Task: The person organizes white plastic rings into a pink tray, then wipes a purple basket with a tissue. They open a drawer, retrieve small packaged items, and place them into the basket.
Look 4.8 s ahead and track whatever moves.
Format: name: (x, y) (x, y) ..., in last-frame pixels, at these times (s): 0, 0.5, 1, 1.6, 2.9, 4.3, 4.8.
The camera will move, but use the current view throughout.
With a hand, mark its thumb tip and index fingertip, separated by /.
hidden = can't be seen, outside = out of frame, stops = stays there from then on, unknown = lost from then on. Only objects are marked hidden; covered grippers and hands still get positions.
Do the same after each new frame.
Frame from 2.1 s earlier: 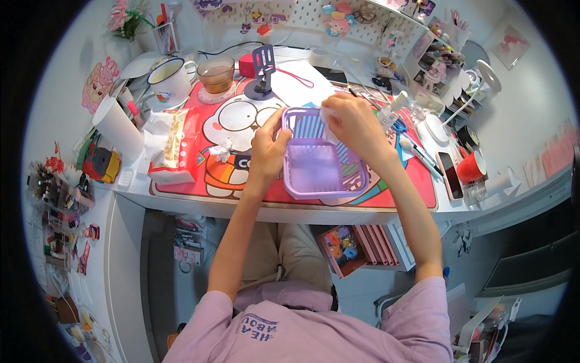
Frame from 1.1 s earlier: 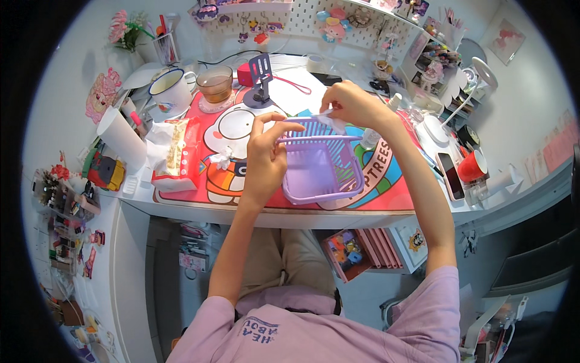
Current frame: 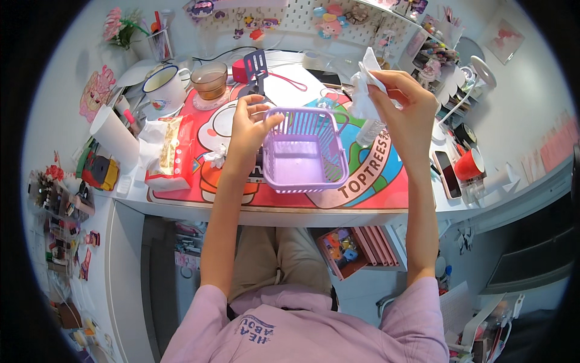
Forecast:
purple plastic basket: (304, 150) (300, 151) (308, 156) (311, 154) (314, 155) (319, 152) (320, 152)
white tissue: (365, 87) (310, 139) (322, 174) hidden (359, 169) (326, 169) (352, 176)
left hand: (281, 116)/(262, 99) (267, 138)/(260, 128) (275, 151)/(269, 127) (276, 150)/(269, 128) (288, 167)/(283, 171) (293, 131)/(292, 155) (296, 129)/(298, 146)
right hand: (371, 87)/(370, 74) (317, 136)/(307, 127) (309, 157)/(310, 155) (292, 191)/(282, 187) (363, 193)/(360, 175) (329, 199)/(326, 179) (361, 184)/(355, 171)

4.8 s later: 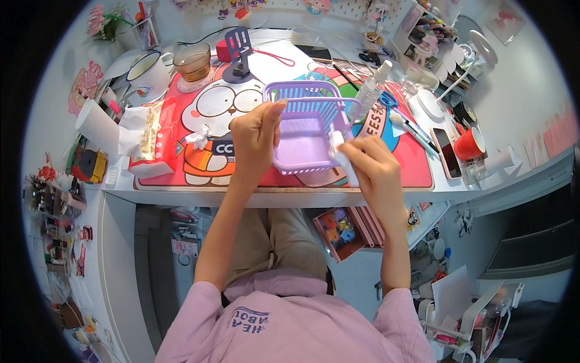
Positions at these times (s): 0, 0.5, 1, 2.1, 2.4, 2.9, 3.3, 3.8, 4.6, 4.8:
purple plastic basket: (305, 127) (309, 126) (289, 157) (281, 162) (280, 161) (282, 161) (283, 160) (280, 159) (279, 139) (285, 143)
white tissue: (341, 152) (396, 177) (349, 142) (303, 132) (315, 157) (348, 152) (315, 151) (297, 161) (361, 173) (346, 153)
left hand: (277, 103)/(282, 122) (317, 172)/(314, 167) (245, 188)/(248, 180) (241, 180)/(249, 182) (243, 182)/(248, 185) (239, 181)/(245, 185) (239, 182)/(244, 184) (238, 181)/(246, 184) (214, 136)/(239, 142) (227, 132)/(246, 145)
right hand: (351, 161)/(344, 147) (403, 183)/(405, 168) (360, 153)/(358, 132) (314, 156)/(308, 138) (322, 180)/(316, 162) (355, 174)/(348, 157) (325, 169)/(316, 153) (307, 167)/(296, 154) (367, 175)/(367, 160) (351, 160)/(350, 143)

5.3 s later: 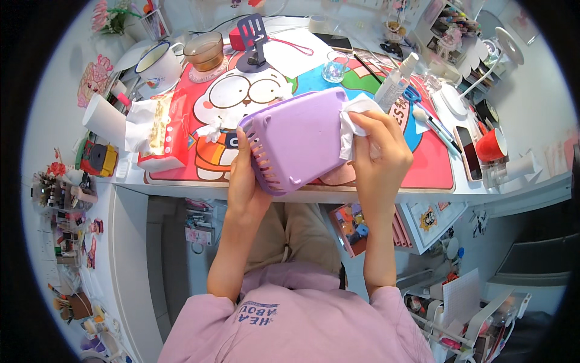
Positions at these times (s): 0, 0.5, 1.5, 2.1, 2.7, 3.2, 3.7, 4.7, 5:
purple plastic basket: (296, 140) (299, 128) stops
white tissue: (354, 123) (380, 145) hidden (366, 150) (382, 139) (315, 95) (300, 118) (274, 109) (297, 132)
clear spray bottle: (395, 84) (395, 84) (362, 137) (395, 137) (385, 89) stops
left hand: (239, 130)/(262, 139) (250, 145)/(230, 121) (383, 202)/(365, 157) (396, 211)/(376, 155) (382, 169)/(390, 152) (306, 125)/(308, 83) (296, 156)/(264, 93) (298, 157)/(266, 94) (300, 158)/(269, 95)
right hand: (363, 133)/(357, 115) (383, 150)/(385, 137) (350, 139)/(349, 79) (380, 124)/(393, 55) (366, 76)/(405, 49) (382, 106)/(388, 81) (303, 127)/(303, 100) (287, 113)/(275, 107) (306, 133)/(295, 128)

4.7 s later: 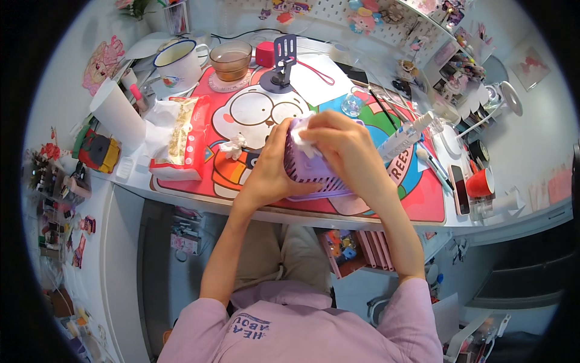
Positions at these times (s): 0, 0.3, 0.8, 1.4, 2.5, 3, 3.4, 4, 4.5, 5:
white tissue: (304, 138) (325, 165) (335, 141) (324, 120) (340, 152) (346, 134) (350, 121) (333, 163) (328, 168) (363, 166)
right hand: (320, 146)/(310, 138) (336, 168)/(328, 162) (345, 146)/(338, 137) (334, 126)/(327, 120) (352, 160)/(346, 153) (385, 158)/(381, 152) (358, 124)/(353, 116) (346, 173)/(338, 161) (341, 180)/(337, 164) (366, 175)/(369, 162)

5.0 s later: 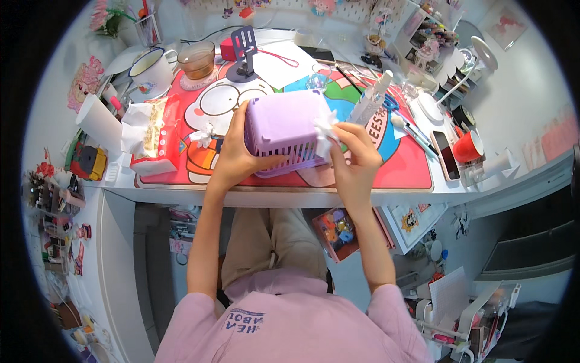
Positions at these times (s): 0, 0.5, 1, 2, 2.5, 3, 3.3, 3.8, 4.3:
purple plastic basket: (288, 132) (281, 134) (281, 134) (300, 124) (296, 129) (294, 133) stops
white tissue: (326, 133) (295, 116) (263, 116) (217, 119) stops
pink plastic drawer: (336, 233) (336, 233) (336, 233) (336, 233) (336, 233) (336, 233) (336, 233) (335, 234) (325, 240)
light blue bead packet: (345, 237) (345, 237) (345, 237) (345, 237) (345, 237) (345, 237) (345, 237) (345, 237) (333, 243)
left hand: (284, 161)/(256, 101) (294, 155)/(264, 104) (214, 114)/(207, 110) (219, 112)/(247, 131) (252, 120)/(246, 152) (304, 221)/(310, 208) (321, 233)/(319, 225) (331, 246)/(317, 244) (308, 250)/(305, 253)
right hand: (331, 143)/(331, 128) (299, 117)/(298, 94) (208, 114)/(206, 108) (352, 124)/(367, 99) (359, 120)/(334, 136) (412, 187)/(413, 171) (379, 245)/(382, 240) (378, 254)/(400, 240) unknown

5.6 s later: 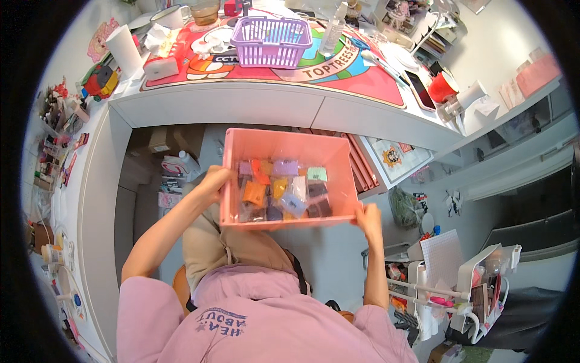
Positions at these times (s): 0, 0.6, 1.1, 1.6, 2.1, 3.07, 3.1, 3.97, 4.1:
pink plastic drawer: (289, 180) (258, 196) (255, 161) stops
light blue bead packet: (292, 203) (258, 201) (257, 170) (261, 187) (270, 23) (273, 42) stops
pale pinkish-white bead packet: (298, 186) (275, 202) (270, 163) (267, 155) (261, 142) (267, 176) (268, 177) outside outside
left hand: (232, 178)/(234, 177) (198, 206)/(201, 202) (197, 167)/(198, 169) (258, 198)/(264, 184) (257, 26)/(259, 25) (252, 176)/(257, 165) (253, 180)/(258, 168) (276, 7)/(279, 0) (277, 20)/(277, 14)
right hand: (354, 206)/(356, 216) (330, 243)/(339, 254) (327, 200)/(336, 214) (271, 200)/(276, 194) (297, 36)/(291, 33) (273, 176)/(274, 166) (273, 179)/(273, 168) outside (293, 3)/(291, 1)

